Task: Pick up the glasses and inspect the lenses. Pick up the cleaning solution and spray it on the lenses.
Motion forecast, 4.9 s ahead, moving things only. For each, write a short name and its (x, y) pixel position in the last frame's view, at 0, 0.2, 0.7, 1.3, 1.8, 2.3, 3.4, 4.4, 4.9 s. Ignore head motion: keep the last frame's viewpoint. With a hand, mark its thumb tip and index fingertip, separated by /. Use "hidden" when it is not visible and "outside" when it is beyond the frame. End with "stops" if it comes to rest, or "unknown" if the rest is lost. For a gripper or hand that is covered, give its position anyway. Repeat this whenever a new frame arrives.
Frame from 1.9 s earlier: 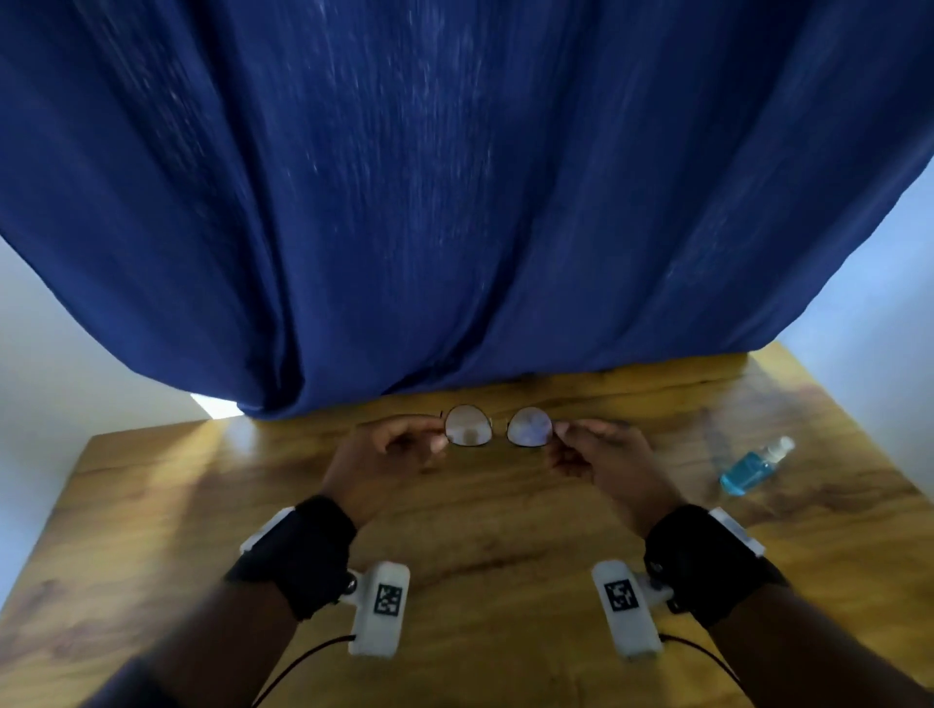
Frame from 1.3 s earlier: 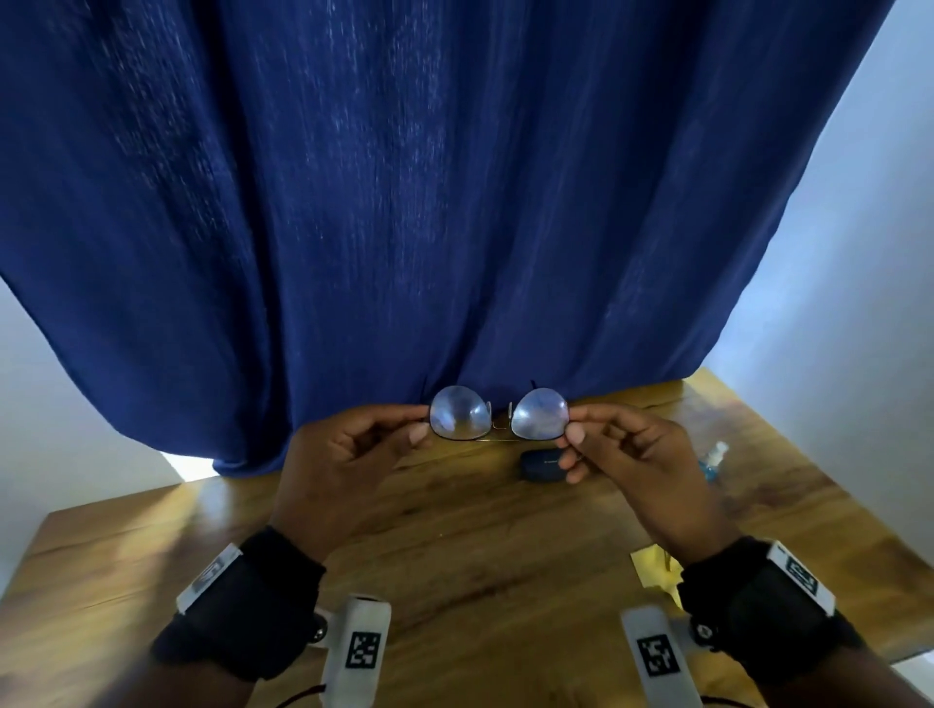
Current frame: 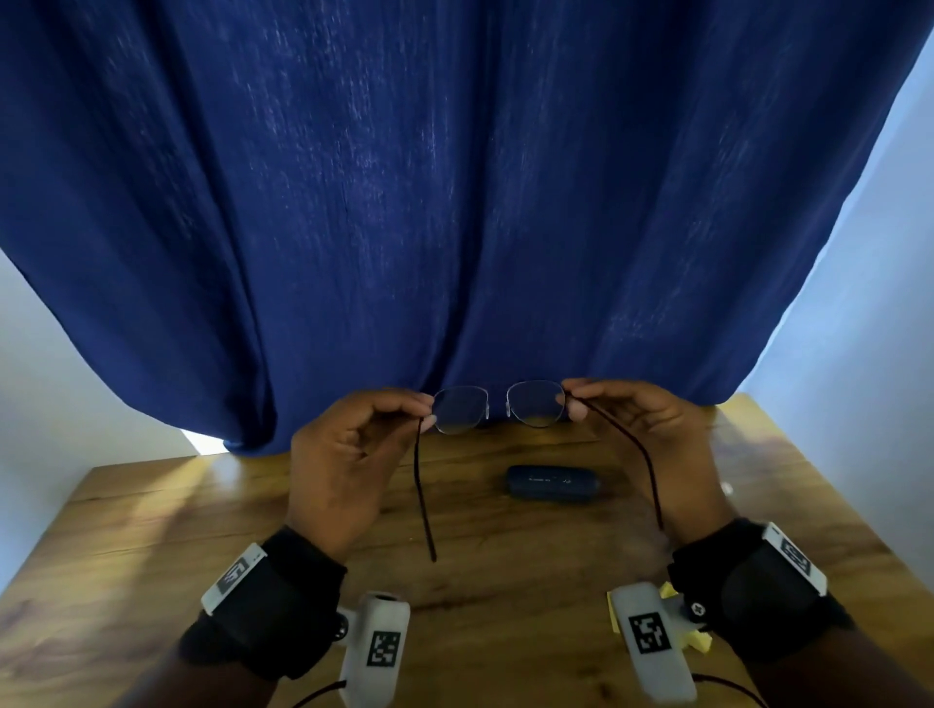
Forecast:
thin-framed eyeglasses: (498, 404) (471, 405) (429, 444) (470, 468) (478, 525) (467, 566) (471, 575) stops
blue cleaning spray bottle: (725, 489) (725, 489) (725, 489) (725, 489) (725, 489) (725, 489) (519, 538) (453, 573) (516, 539)
small clear bottle cap: (721, 490) (721, 490) (721, 490) (721, 490) (721, 490) (721, 490) (503, 476) (256, 479) (369, 614)
left hand: (423, 425)/(421, 408) (398, 423)/(396, 408) (358, 447)/(353, 431) (432, 463)/(443, 470) (469, 535)/(477, 532) (464, 575)/(467, 575) (433, 507)/(437, 481) (269, 477)/(279, 472) (376, 610)/(373, 553)
right hand: (587, 415)/(582, 391) (562, 411)/(558, 392) (514, 447)/(515, 428) (521, 483)/(508, 473) (534, 563)/(528, 559) (620, 556)/(611, 557) (497, 551)/(499, 547) (437, 587)/(461, 588) (498, 557)/(521, 564)

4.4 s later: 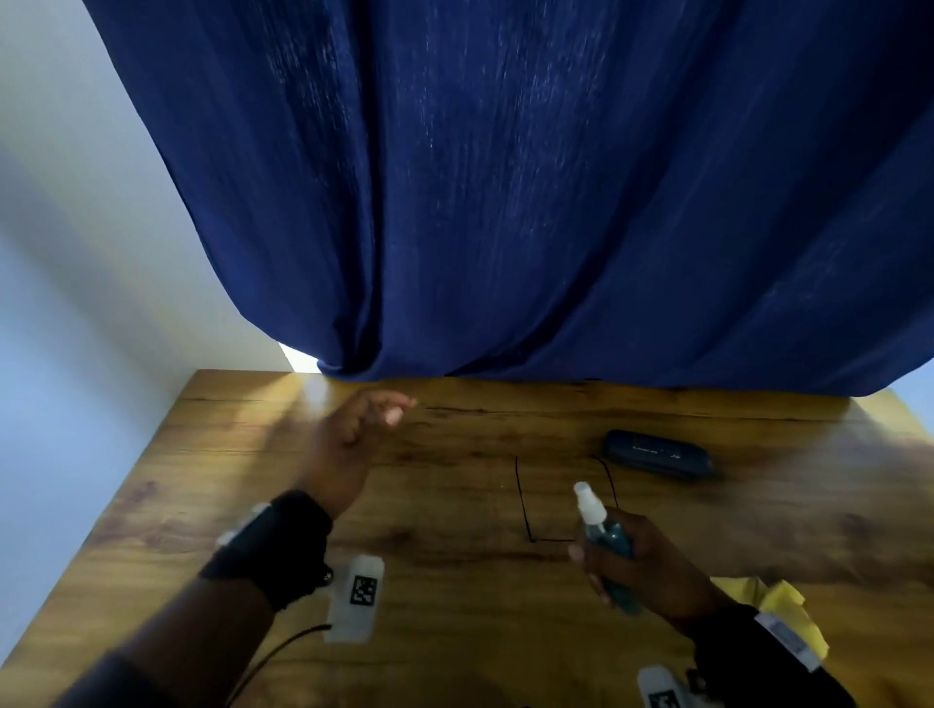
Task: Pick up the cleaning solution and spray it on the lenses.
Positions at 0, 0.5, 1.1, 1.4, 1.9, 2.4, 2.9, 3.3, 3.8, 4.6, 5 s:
thin-framed eyeglasses: (562, 533) (562, 533) (588, 533) (602, 473) (578, 421) (577, 419) (550, 405) (563, 403) (579, 397) (644, 429) (629, 419)
blue cleaning spray bottle: (609, 547) (690, 527) (797, 542) (920, 537) (859, 529) (677, 407) (699, 476) (652, 483) (701, 513) (764, 391) (777, 416)
small clear bottle cap: (394, 413) (467, 556) (449, 536) stops
left hand: (396, 410)/(403, 406) (469, 550)/(467, 495) (590, 543)/(576, 537) (606, 474)/(597, 472) (561, 425)/(566, 405) (560, 410)/(562, 405) (530, 400)/(537, 391) (539, 399)/(541, 388) (540, 404)/(551, 385) (553, 461)/(539, 406) (524, 425)/(522, 411)
right hand: (568, 552)/(588, 555) (645, 535)/(660, 545) (754, 512)/(722, 490) (879, 485)/(803, 419) (811, 460)/(759, 364) (637, 408)/(640, 332) (642, 472)/(648, 399) (605, 480)/(597, 412) (642, 465)/(628, 460) (698, 389)/(721, 364) (712, 406)/(744, 356)

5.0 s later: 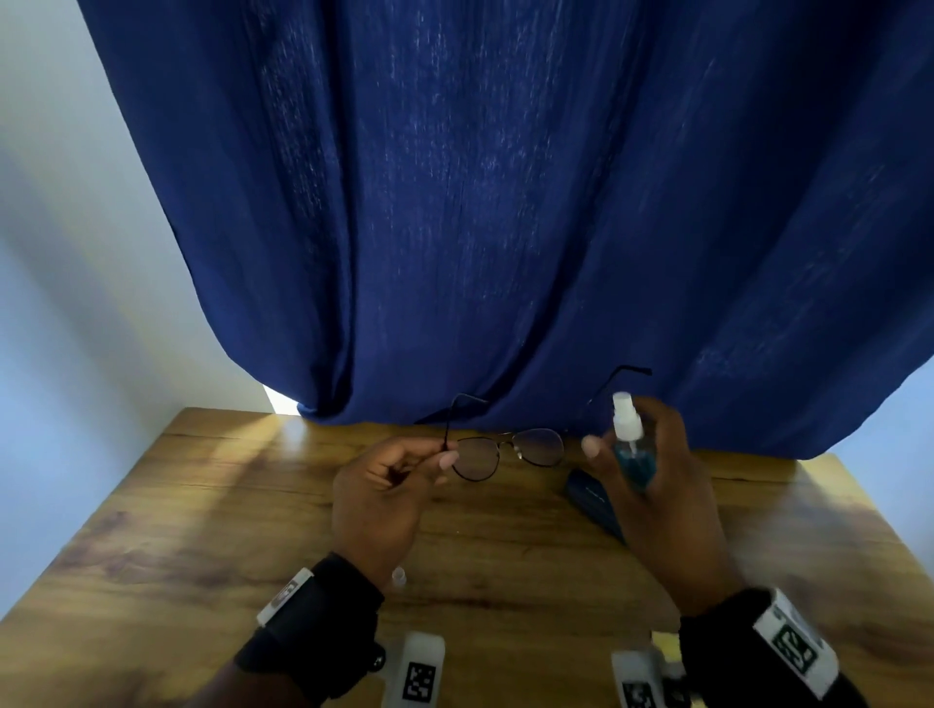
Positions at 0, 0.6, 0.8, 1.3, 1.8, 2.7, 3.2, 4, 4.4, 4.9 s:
thin-framed eyeglasses: (506, 445) (471, 433) (456, 433) (473, 433) (507, 467) (500, 560) (494, 555) stops
blue cleaning spray bottle: (632, 450) (507, 452) (486, 470) (573, 454) (635, 486) (603, 541) (542, 562) (487, 576) (509, 567) (525, 566)
small clear bottle cap: (398, 577) (398, 577) (398, 577) (398, 577) hidden hidden (396, 574) (438, 540) (444, 510) (487, 507)
left hand: (447, 457)/(447, 445) (419, 445)/(414, 445) (406, 444)/(402, 441) (419, 438)/(416, 436) (464, 469)/(460, 469) (456, 568)/(459, 575) (401, 572)/(398, 556) (446, 558)/(449, 527) (442, 504)/(449, 493) (483, 513)/(493, 486)
right hand: (593, 443)/(620, 403) (477, 449)/(475, 397) (456, 472)/(456, 420) (551, 457)/(555, 403) (599, 485)/(623, 417) (575, 550)/(576, 480) (516, 574)/(519, 498) (456, 596)/(463, 490) (475, 593)/(483, 474) (481, 563)/(504, 447)

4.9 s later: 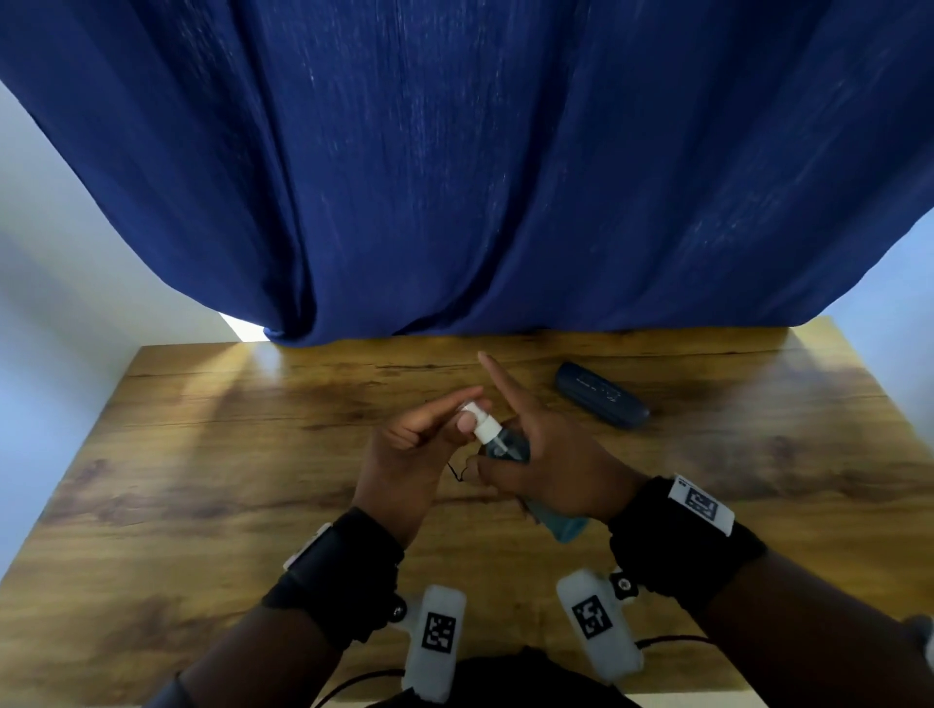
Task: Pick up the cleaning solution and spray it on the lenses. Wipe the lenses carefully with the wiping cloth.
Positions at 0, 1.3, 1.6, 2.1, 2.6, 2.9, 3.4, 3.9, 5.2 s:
thin-framed eyeglasses: (464, 472) (464, 472) (464, 472) (471, 446) (414, 372) (478, 405) (496, 386) (477, 404) (519, 425)
blue cleaning spray bottle: (518, 467) (744, 431) stops
small clear bottle cap: (473, 413) (764, 411) stops
yellow wiping cloth: (686, 522) (686, 522) (686, 522) (686, 522) (686, 522) (686, 522) hidden hidden (730, 424)
left hand: (469, 420)/(478, 390) (536, 452)/(541, 450) (450, 449)/(450, 488) (432, 443)/(434, 448) (390, 408)/(400, 414) (391, 424)/(395, 428) (401, 391)/(438, 385) (481, 398)/(486, 396) (515, 412)/(516, 422)
right hand: (472, 469)/(485, 347) (712, 445)/(761, 402) (731, 453)/(818, 409) (630, 487)/(625, 463) (525, 352)/(519, 330) (519, 349)/(493, 354) (537, 362)/(519, 369) (542, 432)/(530, 446) (750, 394)/(743, 394)

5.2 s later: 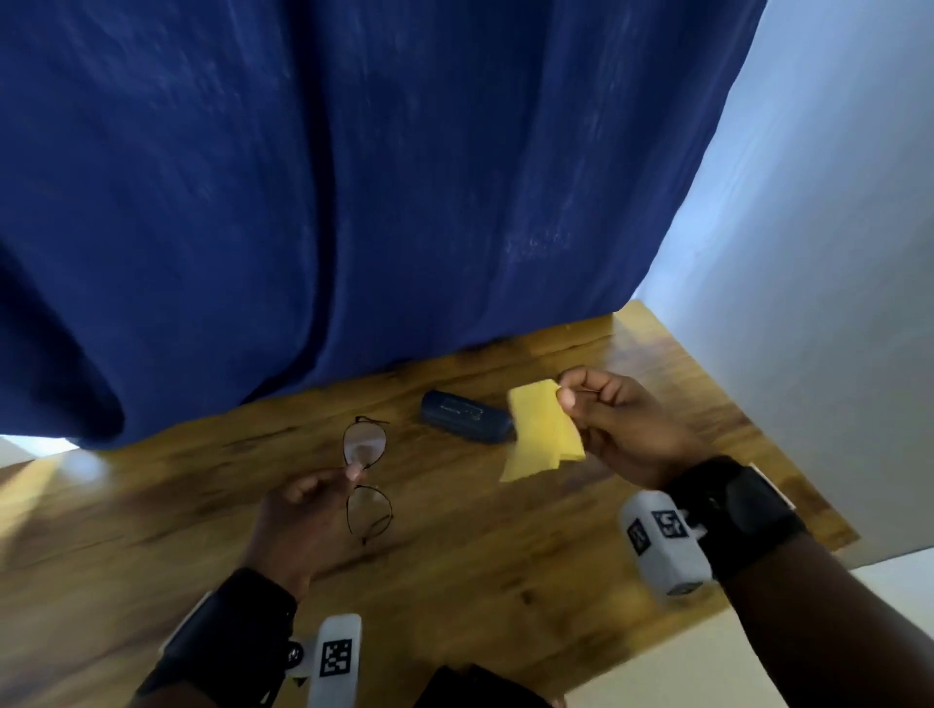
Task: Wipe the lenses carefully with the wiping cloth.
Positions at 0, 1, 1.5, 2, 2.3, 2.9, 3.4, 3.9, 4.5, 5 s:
thin-framed eyeglasses: (366, 477) (208, 527) (333, 501) (332, 527) (253, 519) (166, 511) (198, 519) (218, 527) (192, 533) (148, 537)
yellow wiping cloth: (541, 429) (426, 408) (362, 437) (392, 469) (373, 463) (308, 480) (309, 486) (301, 489) (300, 448) (245, 495)
left hand: (358, 466)/(365, 474) (246, 489)/(259, 523) (341, 475)/(349, 500) (331, 492)/(348, 513) (283, 483)/(298, 502) (210, 487)/(230, 494) (239, 490)/(259, 496) (263, 494)/(278, 498) (237, 495)/(260, 499) (203, 501)/(222, 495)
right hand: (552, 397)/(551, 397) (411, 359)/(401, 335) (412, 456)/(344, 441) (402, 498)/(360, 474) (372, 474)/(335, 470) (285, 491)/(263, 459) (281, 489)/(265, 466) (282, 483)/(255, 474) (263, 443)/(239, 430) (217, 492)/(200, 481)

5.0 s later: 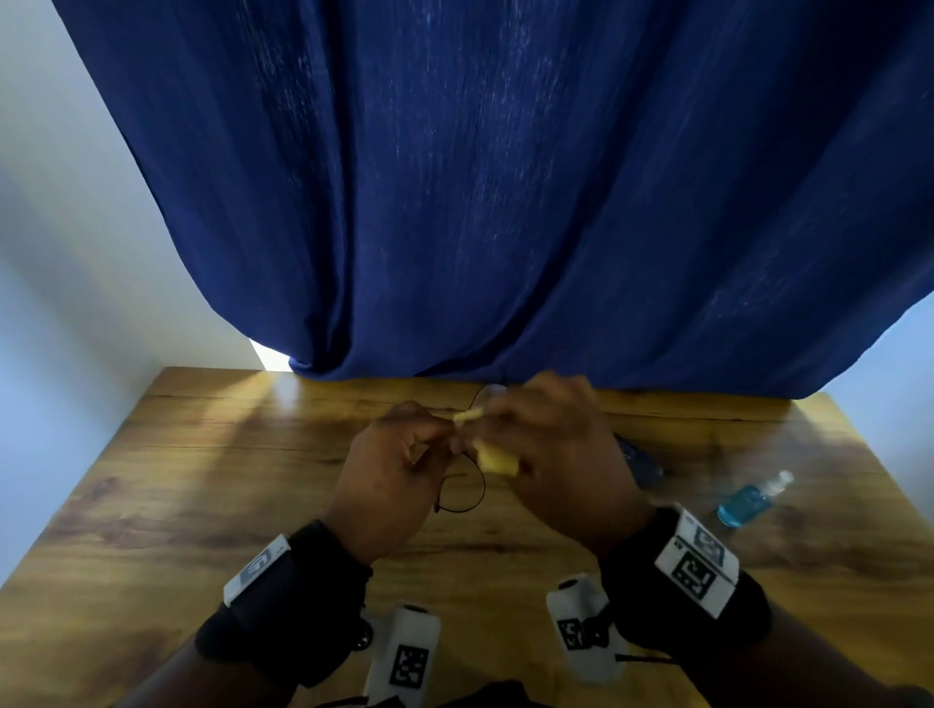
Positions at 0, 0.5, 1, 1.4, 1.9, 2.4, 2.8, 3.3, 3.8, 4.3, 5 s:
thin-framed eyeglasses: (470, 450) (489, 439) (535, 431) (537, 435) (506, 434) (513, 424) (528, 432) (536, 428) (507, 452) (515, 427) (542, 434)
yellow wiping cloth: (490, 448) (529, 438) (567, 430) (554, 430) (552, 440) (556, 442) (533, 428) (572, 385) (532, 396) (539, 375) (569, 420)
left hand: (460, 441)/(480, 441) (477, 430)/(495, 432) (523, 423)/(542, 429) (528, 423)/(546, 430) (491, 425)/(509, 431) (496, 415)/(515, 423) (517, 421)/(538, 421) (523, 422)/(539, 428) (500, 418)/(514, 434) (504, 416)/(523, 429) (535, 425)/(552, 435)
right hand: (483, 437)/(468, 424) (526, 430)/(510, 406) (559, 421)/(538, 396) (573, 417)/(535, 386) (566, 437)/(530, 407) (551, 406)/(544, 383) (550, 427)/(517, 413) (588, 397)/(565, 375) (539, 434)/(512, 413) (544, 416)/(529, 393) (566, 403)/(558, 389)

